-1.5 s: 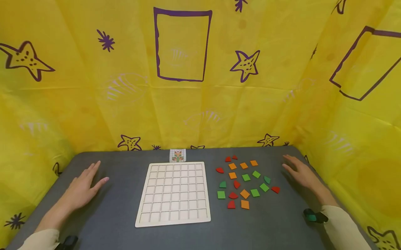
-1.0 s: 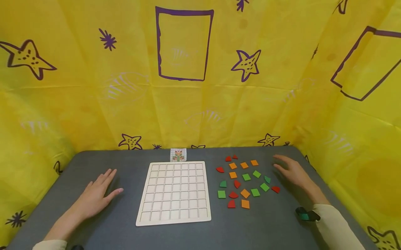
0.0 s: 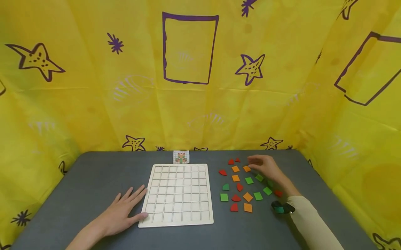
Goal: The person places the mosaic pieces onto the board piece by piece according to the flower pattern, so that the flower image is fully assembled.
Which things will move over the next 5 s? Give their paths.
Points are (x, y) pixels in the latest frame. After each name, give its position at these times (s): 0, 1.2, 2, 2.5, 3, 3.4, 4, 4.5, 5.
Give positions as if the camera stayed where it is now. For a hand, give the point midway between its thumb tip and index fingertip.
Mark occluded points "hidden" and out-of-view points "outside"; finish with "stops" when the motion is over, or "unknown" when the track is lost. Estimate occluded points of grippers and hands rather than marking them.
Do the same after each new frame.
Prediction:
red quarter-circle mosaic piece: (231, 162) (231, 162) (230, 162) (230, 162) (225, 162) (215, 164) (208, 166) (203, 168) (195, 171)
right hand: (247, 163) (228, 161) (227, 160) (227, 161) (223, 161) (213, 162) (205, 165) (199, 166) (191, 168)

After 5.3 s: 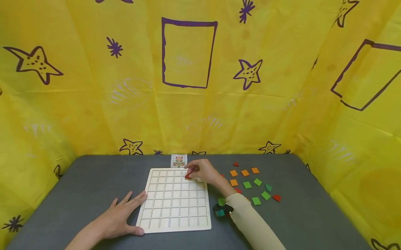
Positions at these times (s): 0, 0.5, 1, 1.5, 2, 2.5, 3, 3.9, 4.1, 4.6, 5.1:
right hand: (184, 174) (181, 174) (180, 177) (180, 178) (182, 176) (206, 164) (232, 159) (231, 163) (232, 164) (231, 167) (230, 163)

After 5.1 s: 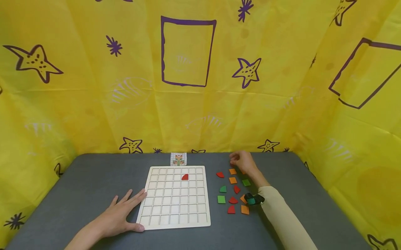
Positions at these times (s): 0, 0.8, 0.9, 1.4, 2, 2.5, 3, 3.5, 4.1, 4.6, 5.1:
red triangle mosaic piece: (233, 160) (218, 162) (215, 162) (207, 165) (190, 170) (179, 174) stops
right hand: (229, 161) (211, 164) (209, 164) (200, 166) (185, 169) (175, 172) (172, 174) (172, 175) (172, 174) (183, 168) (209, 168)

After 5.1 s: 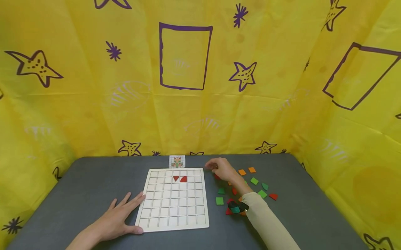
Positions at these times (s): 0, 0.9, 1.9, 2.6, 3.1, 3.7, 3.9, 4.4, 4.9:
red quarter-circle mosaic piece: (217, 177) (218, 177) (220, 175) (216, 174) (207, 173) (198, 175) (193, 175) (179, 176) (170, 177)
right hand: (207, 170) (214, 180) (215, 178) (211, 173) (202, 172) (193, 174) (188, 174) (173, 173) (164, 174)

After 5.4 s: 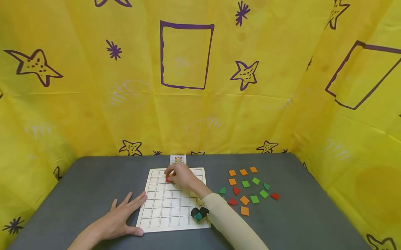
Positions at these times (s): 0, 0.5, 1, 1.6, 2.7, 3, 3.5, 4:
right hand: (163, 178) (162, 179) (162, 179) (163, 179) (185, 175) (195, 171) (213, 170) (228, 168)

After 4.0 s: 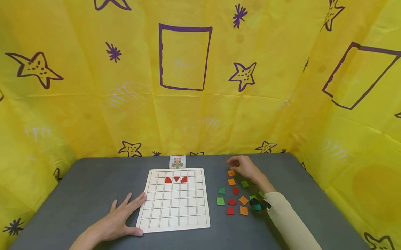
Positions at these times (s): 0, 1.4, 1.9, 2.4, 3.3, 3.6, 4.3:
orange square mosaic piece: (231, 173) (225, 172) (214, 171) (205, 172) (186, 176) (180, 180) (176, 186)
right hand: (227, 168) (222, 171) (211, 170) (200, 171) (182, 176) (175, 180) (171, 185)

